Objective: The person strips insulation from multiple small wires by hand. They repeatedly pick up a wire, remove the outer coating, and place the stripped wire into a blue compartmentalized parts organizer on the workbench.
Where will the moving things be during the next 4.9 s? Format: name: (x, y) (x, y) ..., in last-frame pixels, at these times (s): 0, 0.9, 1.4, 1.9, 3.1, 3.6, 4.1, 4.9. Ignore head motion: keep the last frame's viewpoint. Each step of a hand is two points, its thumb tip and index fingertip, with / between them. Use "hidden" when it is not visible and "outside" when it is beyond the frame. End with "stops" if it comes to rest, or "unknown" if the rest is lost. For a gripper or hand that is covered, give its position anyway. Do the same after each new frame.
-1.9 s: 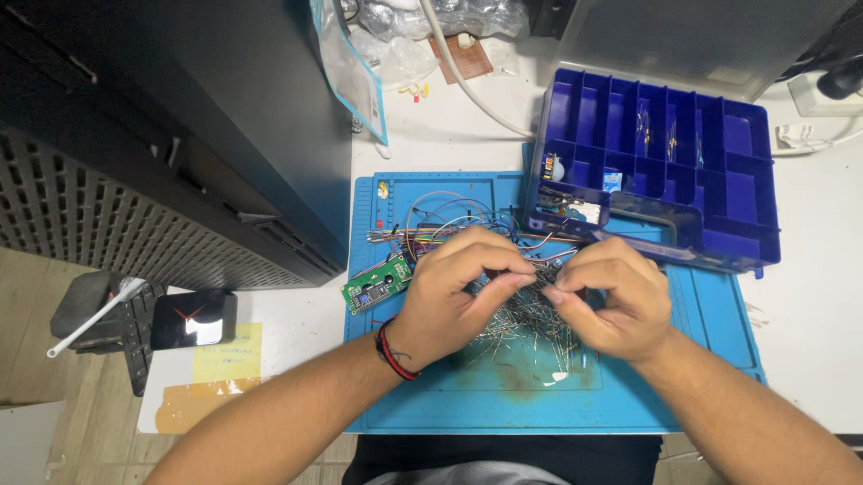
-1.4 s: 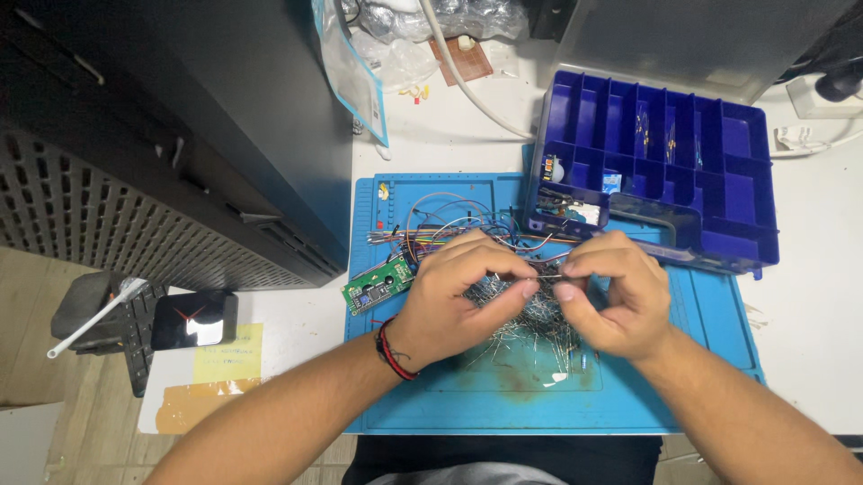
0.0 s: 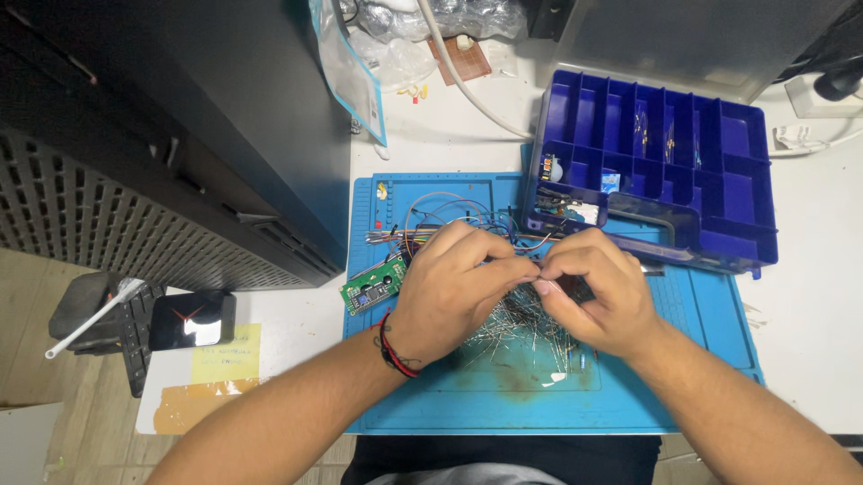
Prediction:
small resistor with thin wire leads: (539, 276) (538, 265) (540, 275) (540, 276) (542, 256) (666, 124) hidden hidden
left hand: (524, 269)/(539, 264) (522, 263)/(526, 258) (534, 278)/(536, 275) (528, 277)/(535, 274) (528, 271)/(537, 254) (510, 252)/(516, 240) (469, 228)/(478, 214) (441, 215)/(451, 199)
right hand: (537, 279)/(543, 275) (579, 281)/(591, 272) (551, 271)/(547, 268) (555, 263)/(543, 271) (527, 293)/(548, 226) (646, 157)/(689, 83) (667, 159)/(701, 126) (493, 313)/(504, 305)

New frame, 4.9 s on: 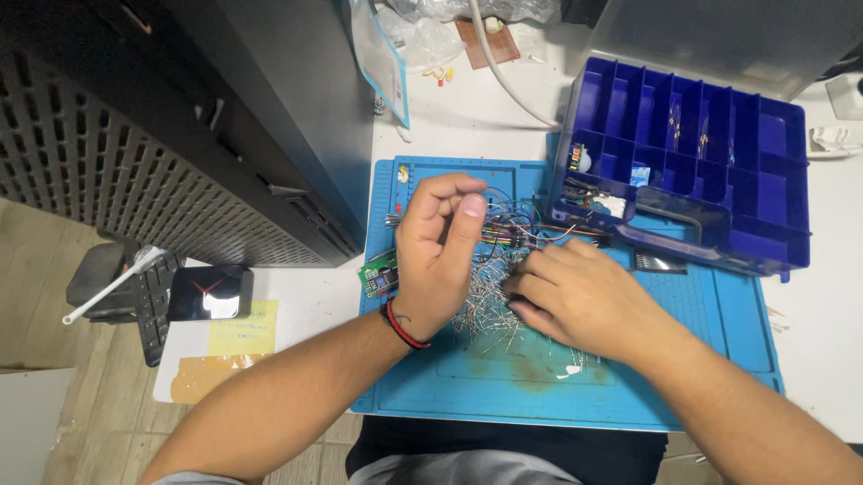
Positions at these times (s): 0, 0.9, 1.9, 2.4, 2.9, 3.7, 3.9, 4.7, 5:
left hand: (473, 199)/(483, 184) (551, 261)/(555, 219) (550, 253)/(565, 247) (553, 258)/(561, 252) (554, 260)/(562, 253) (561, 271)/(570, 265) (562, 267)/(570, 263) (555, 259)/(561, 253) (553, 251)/(558, 245)
right hand: (513, 303)/(525, 295) (552, 264)/(556, 261) (565, 257)/(564, 255) (568, 255)/(571, 257) (564, 263)/(576, 260) (566, 271)/(578, 275) (566, 267)/(577, 270) (555, 259)/(568, 265) (571, 260)/(583, 248)

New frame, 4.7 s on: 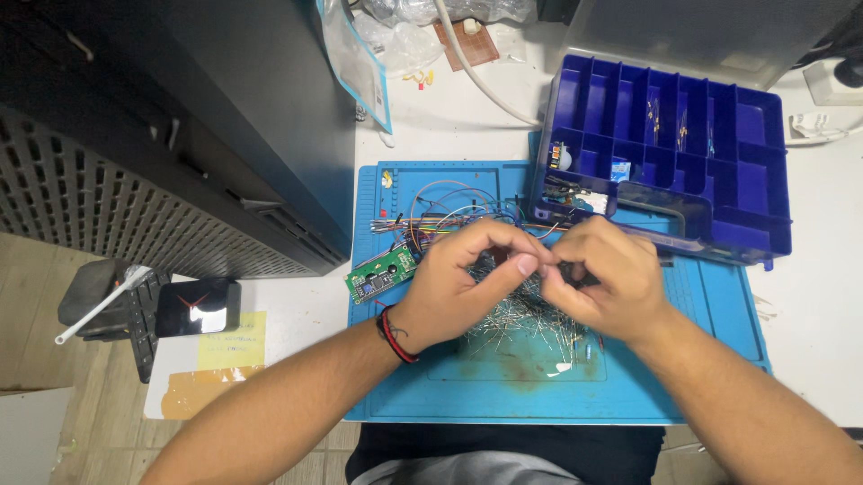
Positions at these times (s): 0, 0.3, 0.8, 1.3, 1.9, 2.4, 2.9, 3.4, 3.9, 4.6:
right hand: (538, 258)/(551, 263) (554, 259)/(565, 246) (553, 253)/(554, 250) (559, 244)/(557, 252) (551, 260)/(559, 248) (555, 258)/(555, 255) (546, 266)/(552, 263) (553, 258)/(554, 255) stops

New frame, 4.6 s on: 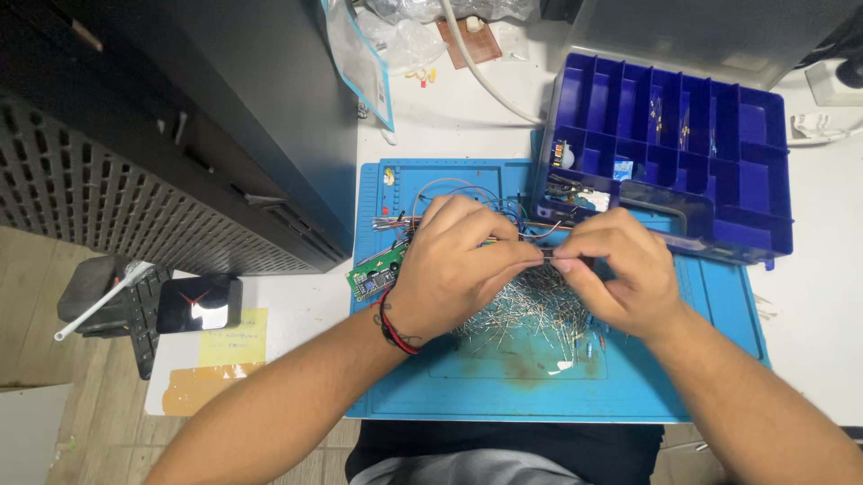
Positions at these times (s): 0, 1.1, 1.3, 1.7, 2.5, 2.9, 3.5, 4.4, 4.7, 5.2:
small resistor with thin wire leads: (549, 257) (549, 258) (553, 255) (680, 135) hidden hidden hidden hidden hidden hidden
left hand: (534, 254)/(536, 252) (532, 256)/(536, 254) (536, 254)/(536, 252) (552, 278)/(543, 238) (523, 272)/(543, 245) (494, 254)/(521, 239) (494, 251)/(517, 223) (495, 250)/(518, 221) (497, 251)/(520, 227) (529, 250)/(533, 241)
right hand: (559, 255)/(558, 254) (557, 251)/(557, 254) (566, 258)/(573, 257) (696, 140)/(705, 150) (637, 205)/(698, 210) (515, 283)/(523, 263) (512, 283)/(513, 272) (513, 301)/(519, 282) (509, 292)/(521, 283) (532, 273)/(535, 270)

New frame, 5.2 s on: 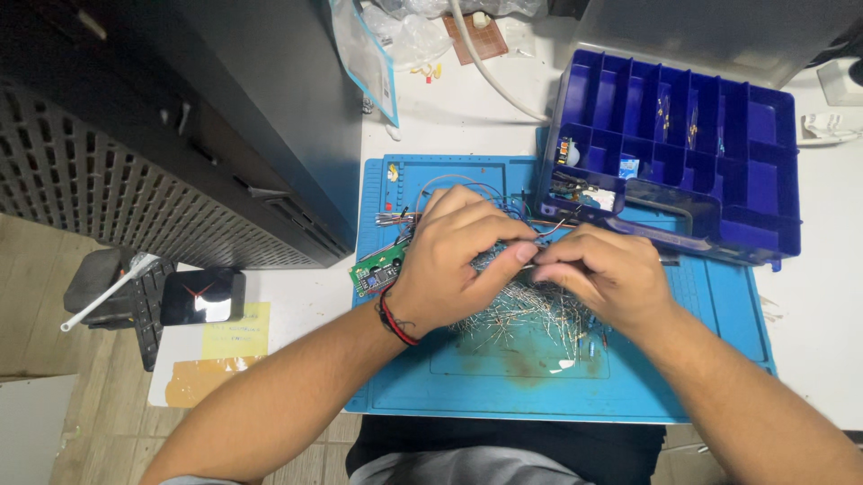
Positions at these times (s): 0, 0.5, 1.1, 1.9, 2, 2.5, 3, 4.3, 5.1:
small resistor with thin wire leads: (531, 265) (545, 246) (547, 247) (548, 249) (547, 250) (548, 249) (555, 246) (705, 130) hidden
left hand: (533, 247)/(536, 238) (534, 246)/(541, 241) (537, 249)/(547, 242) (535, 250)/(540, 243) (536, 252)/(541, 245) (533, 249)/(539, 241) (536, 249)/(547, 245) (548, 268)/(552, 251) (524, 245)/(541, 231)
right hand: (535, 270)/(538, 267) (545, 254)/(553, 240) (554, 244)/(555, 239) (554, 248)/(555, 247) (550, 250)/(551, 247) (560, 249)/(556, 248) (572, 252)/(576, 227) (719, 135)/(719, 145) (740, 157)/(838, 52)

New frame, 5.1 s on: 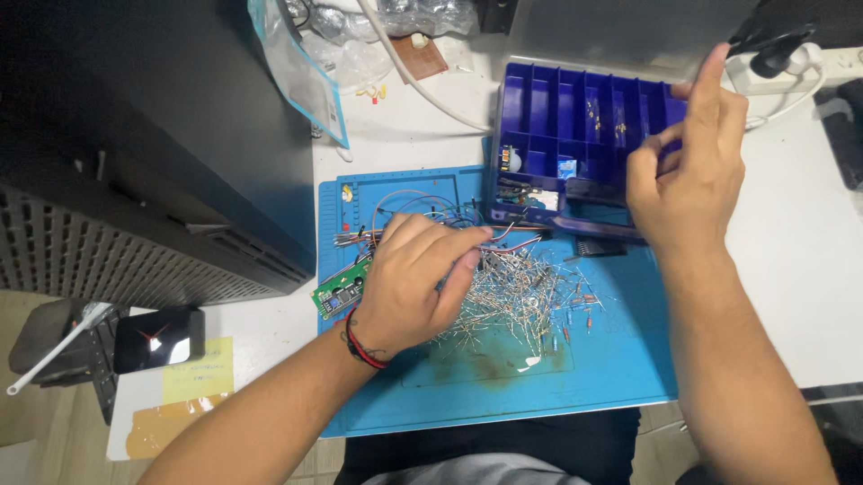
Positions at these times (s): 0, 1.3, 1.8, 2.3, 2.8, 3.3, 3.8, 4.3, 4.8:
left hand: (471, 252)/(486, 237) (415, 219)/(434, 205) (486, 253)/(483, 229) (485, 258)/(490, 252) (483, 256)/(490, 252) (483, 254)/(486, 250) (487, 257)/(490, 244) (487, 257)/(490, 253) (492, 263)/(501, 260)
right hand: (661, 151)/(722, 54) (471, 303)/(481, 298) (502, 264)/(502, 251) (506, 266)/(514, 254) (510, 255)/(514, 255) (507, 263)/(515, 237) (501, 255)/(505, 246) (502, 258)/(506, 255) (502, 266)/(509, 265)

